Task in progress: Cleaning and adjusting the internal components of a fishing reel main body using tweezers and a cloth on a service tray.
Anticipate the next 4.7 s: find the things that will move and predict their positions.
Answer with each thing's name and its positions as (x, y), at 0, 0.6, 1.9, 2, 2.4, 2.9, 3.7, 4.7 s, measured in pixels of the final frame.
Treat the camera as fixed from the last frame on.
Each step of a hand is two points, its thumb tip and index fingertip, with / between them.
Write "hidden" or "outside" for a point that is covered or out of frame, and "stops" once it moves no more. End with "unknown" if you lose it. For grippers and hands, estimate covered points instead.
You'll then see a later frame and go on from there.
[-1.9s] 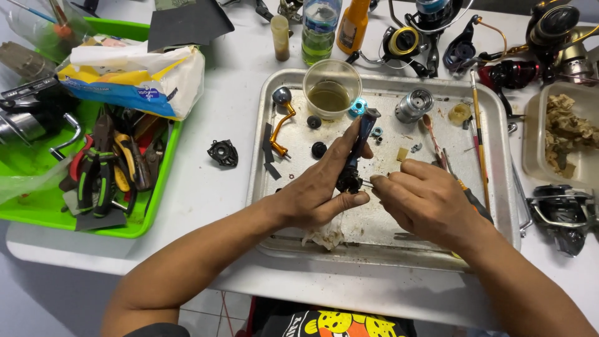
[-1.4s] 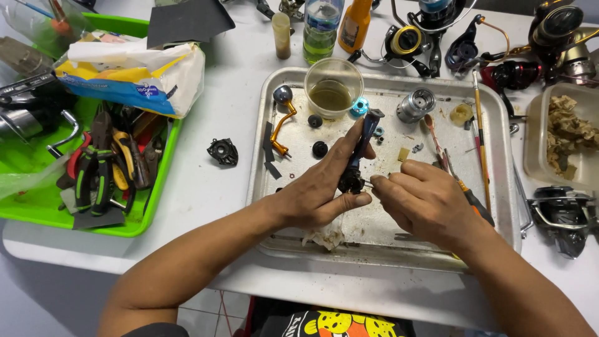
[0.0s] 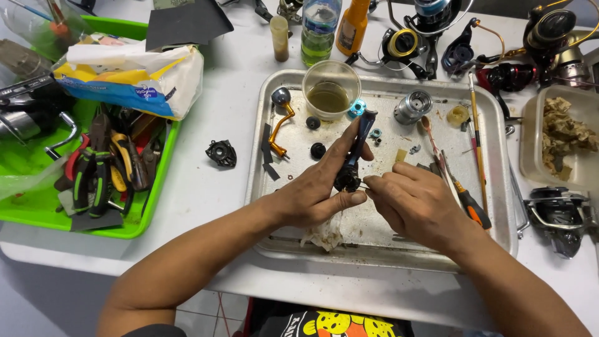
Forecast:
dark blue fishing reel body: (352, 163) (343, 146) (347, 161) (347, 159) (349, 156) (349, 155) (350, 157) (347, 153)
metal tweezers: (363, 186) (388, 165) (382, 182) (379, 183) (361, 183) (387, 184) (359, 188) (364, 182)
small stained cleaning wad: hidden (372, 156) (367, 173) (364, 173) (350, 176) (373, 177) (349, 179) (350, 173)
left hand: (367, 195)/(361, 116) (339, 172)/(351, 108) (326, 168)/(373, 123) (328, 170)/(371, 125) (337, 172)/(367, 120) (336, 174)/(362, 114) (340, 180)/(360, 114) (344, 177)/(351, 109)
right hand: (372, 187)/(363, 186) (395, 169)/(390, 170) (395, 193)/(391, 187) (392, 195)/(388, 187) (367, 192)/(368, 188) (400, 194)/(397, 193) (365, 197)/(366, 194) (366, 191)/(371, 185)

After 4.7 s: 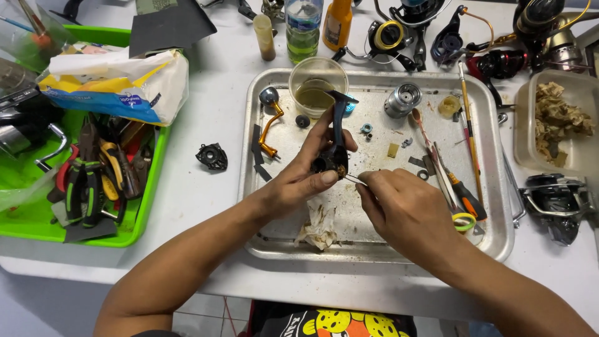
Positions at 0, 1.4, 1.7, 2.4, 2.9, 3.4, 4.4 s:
dark blue fishing reel body: (335, 152) (343, 164) (342, 165) (345, 167) (338, 159) stops
metal tweezers: (356, 180) (361, 191) (350, 189) (356, 191) (360, 192) (344, 193) (346, 179)
small stained cleaning wad: (342, 171) (349, 191) (349, 191) (350, 192) (350, 193) (333, 190) (334, 174)
left hand: (332, 176)/(338, 106) (342, 193)/(357, 126) (342, 193)/(359, 127) (346, 194)/(364, 130) (331, 190)/(357, 121) (326, 184)/(363, 124) (325, 184)/(351, 116)
right hand: (358, 188)/(363, 182) (373, 196)/(375, 195) (358, 197)/(361, 196) (361, 198)/(357, 200) (372, 195)/(371, 195) (359, 196)/(349, 189) (352, 190)/(353, 182)

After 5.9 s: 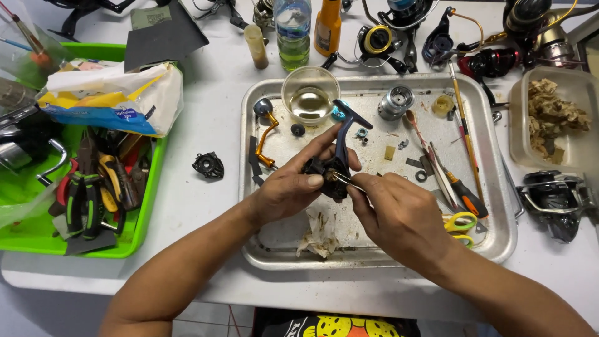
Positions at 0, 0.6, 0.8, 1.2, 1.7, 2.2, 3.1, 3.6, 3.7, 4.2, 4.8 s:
metal tweezers: (347, 181) (347, 176) (355, 179) (340, 191) (340, 189) (342, 187) (351, 188) (359, 178) (355, 180) (359, 190) (352, 178)
small stained cleaning wad: (330, 174) (336, 173) (340, 174) (330, 184) (328, 185) (331, 179) (336, 181) (343, 174) (342, 175) (346, 185) (340, 178)
left hand: (319, 181)/(345, 123) (330, 193)/(340, 123) (324, 192)/(340, 122) (318, 177)/(340, 121) (319, 175)/(330, 118) (320, 173)/(330, 115) (322, 181)/(332, 116) (324, 186)/(334, 119) (324, 186)/(333, 118) (327, 189)/(335, 119) (330, 189)/(335, 119)
right hand: (351, 188)/(351, 181) (349, 188)/(354, 184) (357, 186)/(358, 184) (344, 199)/(346, 189) (345, 197)/(343, 193) (343, 197)/(345, 190) (349, 195)/(351, 189) (361, 186)/(365, 183) (359, 189)/(362, 187) (361, 196)/(371, 201) (356, 188)/(360, 185)

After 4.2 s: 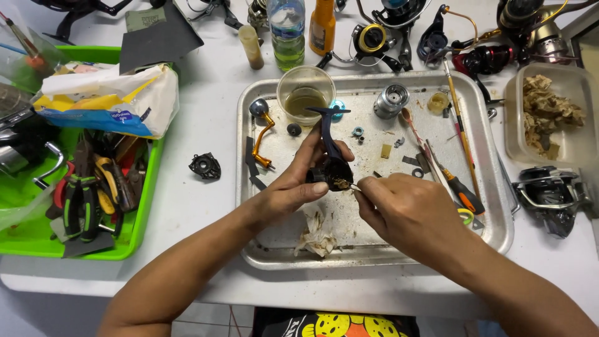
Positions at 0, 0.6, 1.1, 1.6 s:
metal tweezers: (356, 188) (348, 177) (346, 186) (341, 189)
right hand: (357, 194)/(367, 199) (352, 186)/(356, 184) (349, 193)/(354, 192) (343, 198)/(346, 197)

